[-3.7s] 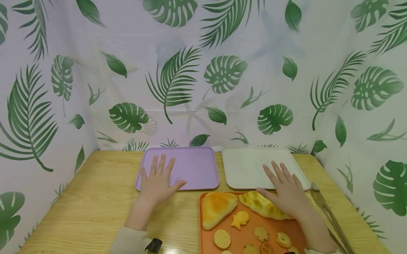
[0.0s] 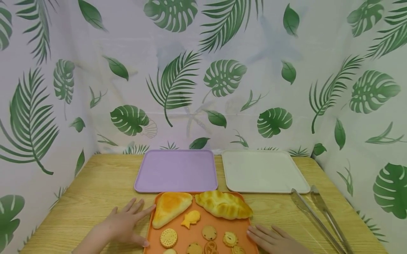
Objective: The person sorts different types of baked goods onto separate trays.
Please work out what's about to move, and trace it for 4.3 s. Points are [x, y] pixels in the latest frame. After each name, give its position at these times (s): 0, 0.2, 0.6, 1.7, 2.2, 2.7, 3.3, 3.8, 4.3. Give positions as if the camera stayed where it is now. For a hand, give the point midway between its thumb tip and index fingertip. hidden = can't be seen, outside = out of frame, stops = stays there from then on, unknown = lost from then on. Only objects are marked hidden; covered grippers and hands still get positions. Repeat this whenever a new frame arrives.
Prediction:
metal tongs: [324, 222] [324, 222] [324, 222] [324, 222] [320, 218] [324, 211] [321, 195] [300, 184] [278, 190]
right hand: [254, 238] [253, 237] [263, 217] [307, 195] [320, 217] [321, 209] [315, 189] [298, 181] [275, 186]

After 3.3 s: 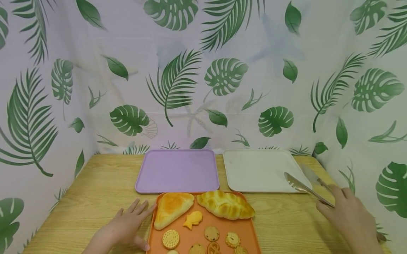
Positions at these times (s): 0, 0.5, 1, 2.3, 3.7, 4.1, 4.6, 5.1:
metal tongs: [327, 196] [308, 187] [286, 193] [271, 208] [264, 182] [245, 165] [219, 154] [212, 152]
golden croissant: [226, 205] [226, 205] [226, 205] [225, 204] [219, 177] [204, 164] [186, 158] [183, 158]
right hand: [318, 189] [300, 181] [278, 186] [263, 204] [259, 180] [242, 165] [221, 155] [214, 153]

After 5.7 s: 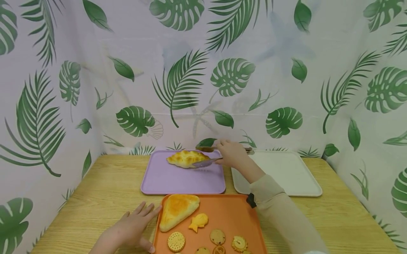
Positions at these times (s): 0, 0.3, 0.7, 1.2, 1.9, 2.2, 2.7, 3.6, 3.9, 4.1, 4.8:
metal tongs: [221, 155] [228, 157] [237, 169] [229, 187] [214, 196] [211, 196] [218, 195] [222, 169] [216, 171] [213, 172] [201, 177]
triangular bread: [177, 210] [177, 210] [177, 210] [177, 210] [177, 210] [177, 210] [182, 208] [188, 173] [182, 173] [181, 173] [171, 182]
left hand: [169, 218] [169, 218] [168, 218] [169, 218] [169, 219] [170, 220] [172, 221] [172, 217] [167, 217] [168, 219] [171, 229]
right hand: [222, 153] [228, 158] [236, 168] [228, 183] [215, 193] [214, 194] [220, 193] [223, 169] [217, 172] [214, 172] [205, 176]

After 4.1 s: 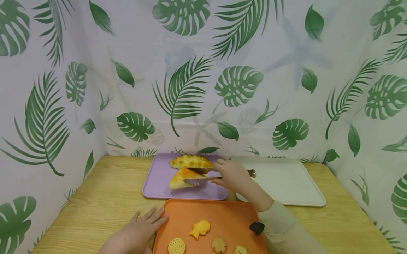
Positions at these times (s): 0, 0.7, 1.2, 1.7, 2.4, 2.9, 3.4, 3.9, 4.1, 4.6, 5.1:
metal tongs: [218, 174] [206, 181] [199, 181] [213, 180] [248, 187] [270, 197] [287, 214] [289, 235] [287, 241] [281, 244] [282, 231]
triangular bread: [186, 178] [176, 188] [171, 187] [173, 184] stops
small nut-topped cookie: [241, 250] [241, 250] [241, 250] [241, 250] [241, 250] [241, 250] [241, 250] [241, 250] [241, 250] [239, 246] [236, 232]
left hand: [176, 227] [180, 237] unknown
right hand: [220, 174] [210, 179] [204, 180] [215, 180] [244, 185] [262, 193] [276, 208] [277, 227] [275, 232] [271, 237] [272, 225]

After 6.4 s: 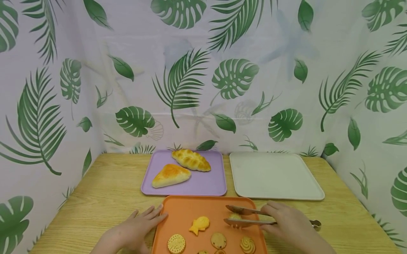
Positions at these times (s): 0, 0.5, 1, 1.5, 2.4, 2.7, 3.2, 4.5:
metal tongs: [270, 219] [268, 210] [272, 195] [281, 184] [304, 171] [308, 169] [314, 169] [309, 181]
small nut-topped cookie: [235, 220] [234, 210] [239, 195] [250, 179] [277, 164] [283, 162] [291, 160] [292, 162]
right hand: [261, 214] [261, 207] [264, 193] [273, 181] [294, 167] [298, 164] [305, 164] [300, 177]

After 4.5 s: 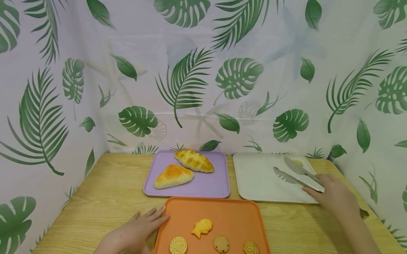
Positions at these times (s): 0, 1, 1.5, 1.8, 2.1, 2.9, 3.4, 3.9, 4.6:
metal tongs: [315, 184] [285, 218] [279, 230] [278, 226] [280, 222] [323, 195] [345, 194] [347, 199] [339, 189]
swirl cookie: [251, 248] [251, 248] [251, 248] [248, 243] [248, 237] [279, 193] [303, 180] [308, 185] [307, 176]
right hand: [306, 180] [278, 211] [274, 225] [274, 220] [275, 216] [310, 190] [329, 187] [331, 189] [326, 181]

